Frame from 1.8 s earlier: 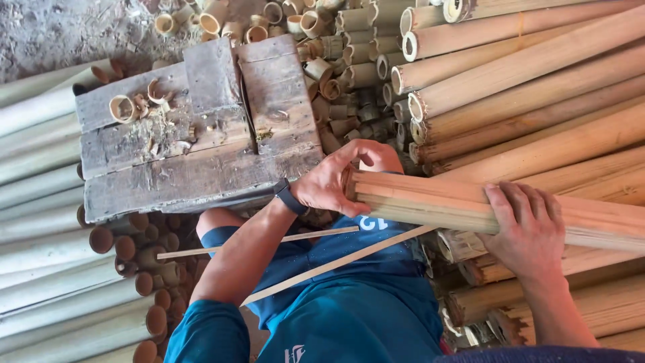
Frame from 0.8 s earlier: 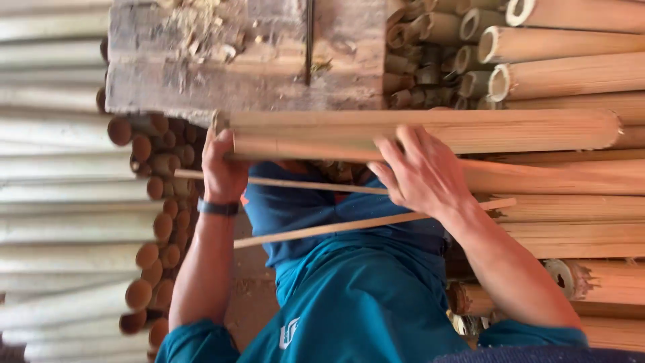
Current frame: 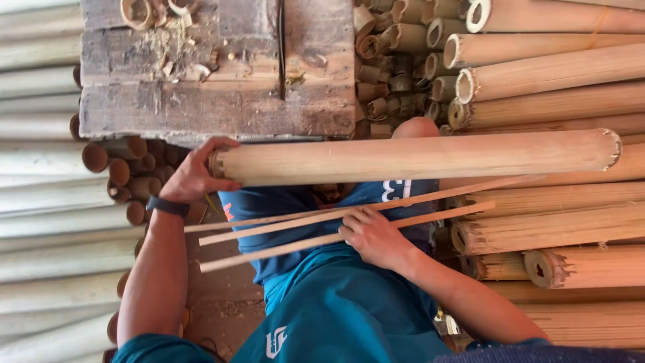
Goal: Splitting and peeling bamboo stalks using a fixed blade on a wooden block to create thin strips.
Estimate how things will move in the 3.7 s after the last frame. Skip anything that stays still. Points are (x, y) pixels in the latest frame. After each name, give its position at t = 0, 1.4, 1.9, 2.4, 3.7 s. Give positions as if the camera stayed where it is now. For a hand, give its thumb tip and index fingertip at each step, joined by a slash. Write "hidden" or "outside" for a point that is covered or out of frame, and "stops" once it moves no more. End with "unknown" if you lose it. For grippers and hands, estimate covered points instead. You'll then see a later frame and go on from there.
thick bamboo tube: (415, 158) (438, 147) (444, 75) (427, 61) (435, 62)
short thin bamboo strip: (348, 236) (417, 128) (428, 57) (428, 43) hidden
left hand: (238, 190)/(238, 147) (258, 126)/(242, 111) (364, 104)/(357, 59) (365, 91)/(354, 38) (374, 101)/(362, 52)
right hand: (349, 247)/(342, 233) (434, 169)/(437, 119) (452, 105)/(454, 49) (450, 100)/(456, 39) (456, 96)/(468, 49)

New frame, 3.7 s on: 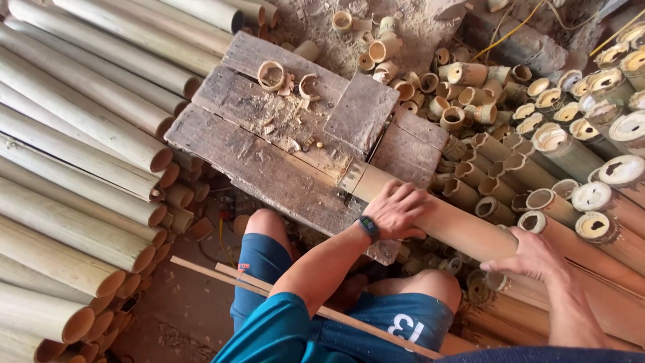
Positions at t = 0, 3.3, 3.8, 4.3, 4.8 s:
thick bamboo tube: (484, 238) hidden hidden (412, 217) (472, 235)
short thin bamboo strip: hidden hidden hidden (424, 228) (483, 223)

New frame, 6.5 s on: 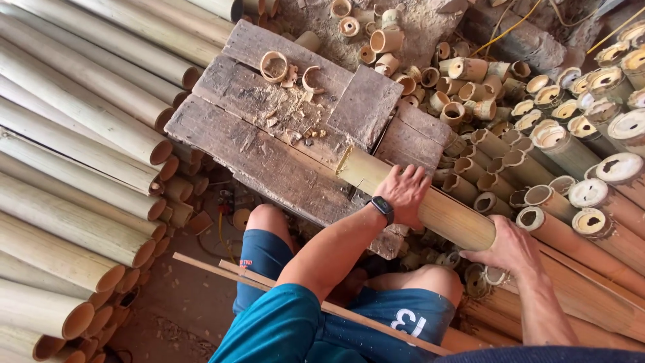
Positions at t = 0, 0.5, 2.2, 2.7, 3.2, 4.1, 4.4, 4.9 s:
thick bamboo tube: (474, 228) (472, 231) (203, 74) outside stops
short thin bamboo strip: hidden hidden hidden hidden (444, 311) outside outside outside
thick bamboo tube: hidden hidden hidden hidden hidden (590, 330) (578, 325) (607, 351)
left hand: (421, 229)/(428, 179) (416, 218)/(427, 180) (229, 138)/(214, 132) (267, 64)/(246, 42) (334, 133)/(336, 132) (469, 295)/(463, 274) (473, 286)/(456, 272) (507, 329)/(500, 291)

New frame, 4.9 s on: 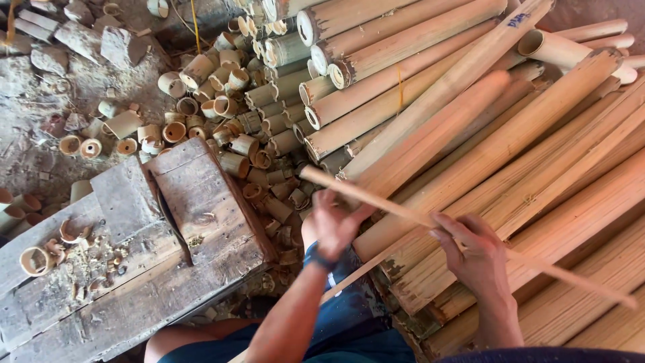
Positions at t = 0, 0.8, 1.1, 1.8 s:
short thin bamboo strip: (467, 237) (318, 229) (312, 232) (304, 184)
thick bamboo tube: (423, 146) (323, 239) (321, 237) (333, 187)
left hand: (368, 208)/(343, 190) (195, 309)/(193, 298) (194, 302)/(192, 292) (268, 241)/(247, 211)
right hand: (435, 229)/(439, 213) (318, 240)/(312, 230) (335, 249)/(326, 209) (340, 205)/(318, 168)

